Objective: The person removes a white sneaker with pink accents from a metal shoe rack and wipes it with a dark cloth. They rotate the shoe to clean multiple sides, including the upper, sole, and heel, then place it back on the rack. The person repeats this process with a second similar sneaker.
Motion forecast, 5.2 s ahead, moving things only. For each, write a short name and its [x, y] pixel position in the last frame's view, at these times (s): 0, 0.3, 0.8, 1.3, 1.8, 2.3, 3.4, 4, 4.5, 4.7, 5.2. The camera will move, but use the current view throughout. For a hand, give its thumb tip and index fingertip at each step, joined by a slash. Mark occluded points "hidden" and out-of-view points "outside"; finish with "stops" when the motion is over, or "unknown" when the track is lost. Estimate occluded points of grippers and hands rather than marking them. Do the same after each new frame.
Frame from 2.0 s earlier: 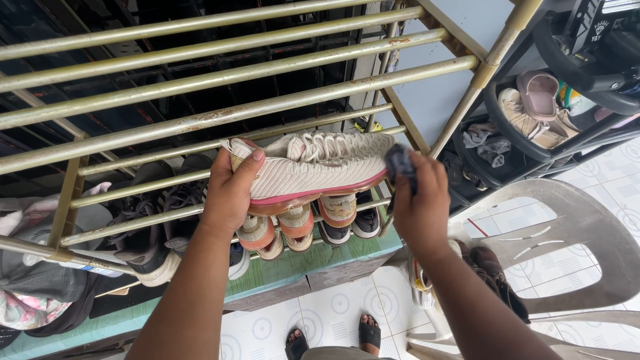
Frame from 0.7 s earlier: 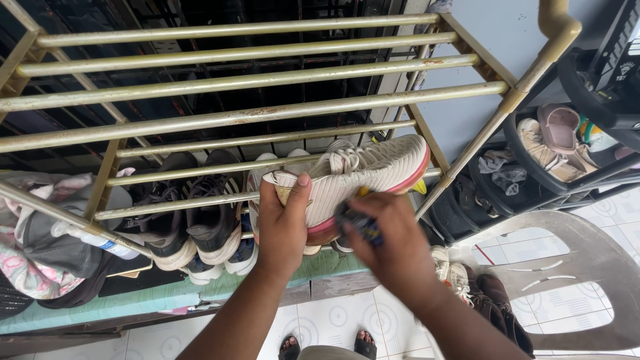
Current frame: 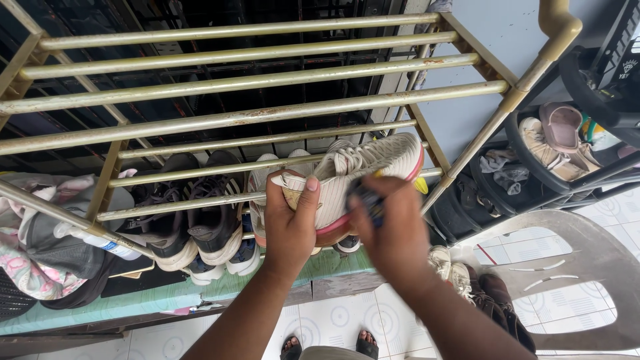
white sneaker with pink trim: [345, 182] [345, 188] [349, 189] [343, 191] [340, 182] [342, 182] [344, 185] [338, 188] [346, 202] stops
dark gray-blue cloth: [366, 200] [383, 193] [384, 192] [419, 184] [416, 188] [390, 189] [428, 174] [447, 185] [462, 190] [438, 212] [441, 214]
left hand: [310, 183]/[305, 183] [294, 186]/[307, 182] [310, 190]/[311, 186] [291, 186]/[295, 181] [305, 193]/[295, 171] [300, 193]/[294, 171] [291, 192]/[290, 172] [281, 161]/[283, 162] [277, 168]/[284, 172] [281, 174]/[293, 178] [285, 174]/[298, 179]
right hand: [351, 203]/[372, 179] [363, 204]/[389, 174] [369, 197]/[393, 175] [401, 189]/[421, 175] [401, 194]/[420, 172] [378, 200]/[387, 169] [415, 184]/[430, 164] [440, 188]/[453, 177] [451, 192]/[467, 177] [437, 212]/[453, 197] [434, 219]/[450, 201]

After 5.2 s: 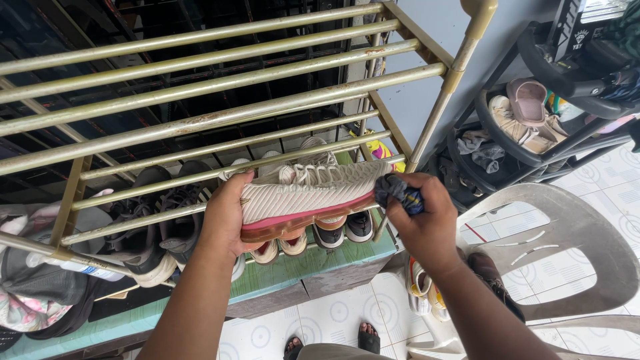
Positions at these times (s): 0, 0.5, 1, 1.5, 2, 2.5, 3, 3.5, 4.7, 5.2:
white sneaker with pink trim: [312, 197] [315, 197] [322, 188] [320, 182] [319, 181] [308, 175] [300, 178] [297, 179] [298, 173] [304, 169]
dark gray-blue cloth: [398, 193] [375, 205] [404, 174] [351, 199] [342, 207] [357, 188] [340, 199] [335, 203] [331, 211] [310, 216]
left hand: [247, 172]/[263, 176] [252, 170]/[264, 175] [255, 166]/[263, 169] [248, 162]/[263, 170] [279, 189]/[290, 170] [266, 185]/[269, 163] [250, 184]/[262, 176] [253, 190]/[261, 181] [251, 189]/[257, 177] [263, 192]/[268, 184]
right hand: [393, 198]/[404, 179] [372, 212]/[380, 185] [395, 182]/[410, 162] [339, 214]/[353, 184] [333, 212]/[350, 186] [350, 192]/[364, 169] [328, 203]/[344, 182] [323, 208]/[338, 190] [320, 211]/[335, 192] [303, 215]/[320, 190]

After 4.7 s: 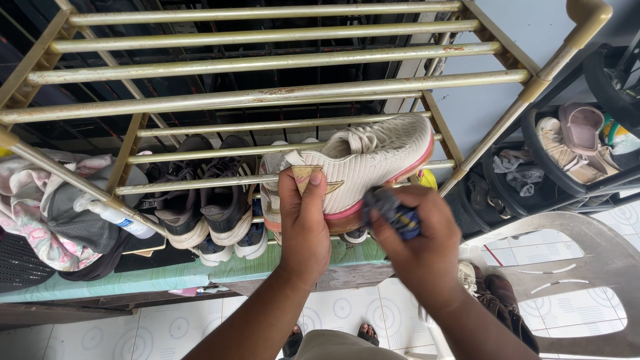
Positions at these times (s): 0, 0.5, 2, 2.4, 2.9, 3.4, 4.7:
white sneaker with pink trim: [362, 167] [369, 163] [361, 165] [363, 160] [380, 158] [383, 164] [376, 171]
dark gray-blue cloth: [391, 211] [374, 213] [404, 211] [412, 209] [434, 219] [435, 232] [453, 222]
left hand: [313, 175]/[318, 164] [325, 180]/[328, 173] [332, 161]/[374, 155] [332, 159]/[374, 152] [348, 156]/[391, 149] [360, 168]/[402, 156] [359, 180]/[398, 159]
right hand: [379, 209]/[399, 192] [365, 210]/[391, 188] [400, 206]/[422, 185] [400, 205]/[413, 189] [423, 215]/[439, 199] [420, 237]/[437, 212] [428, 221]/[470, 202]

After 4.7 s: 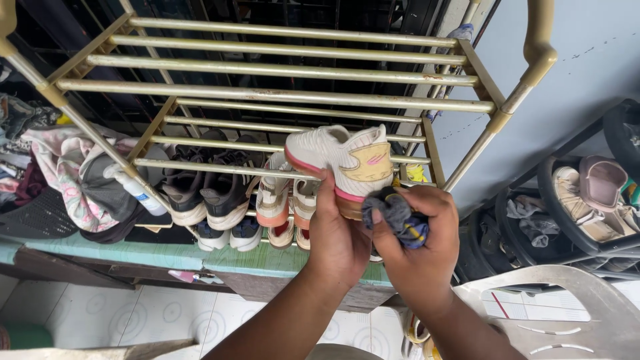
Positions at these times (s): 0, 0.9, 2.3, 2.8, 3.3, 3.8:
white sneaker with pink trim: [342, 166] [281, 136] [263, 144] [279, 138] [287, 142] [292, 143]
dark gray-blue cloth: [395, 216] [331, 180] [353, 184] [372, 189] [385, 179] [383, 185]
left hand: [324, 171]/[364, 160] [290, 134]/[317, 137] [275, 145]/[294, 142] [277, 153]/[299, 145] [245, 145]/[268, 135] [258, 148]/[276, 141]
right hand: [376, 214]/[408, 199] [318, 181]/[340, 168] [343, 178]/[358, 176] [335, 187]/[382, 174] [378, 180]/[396, 176] [370, 189]/[383, 179]

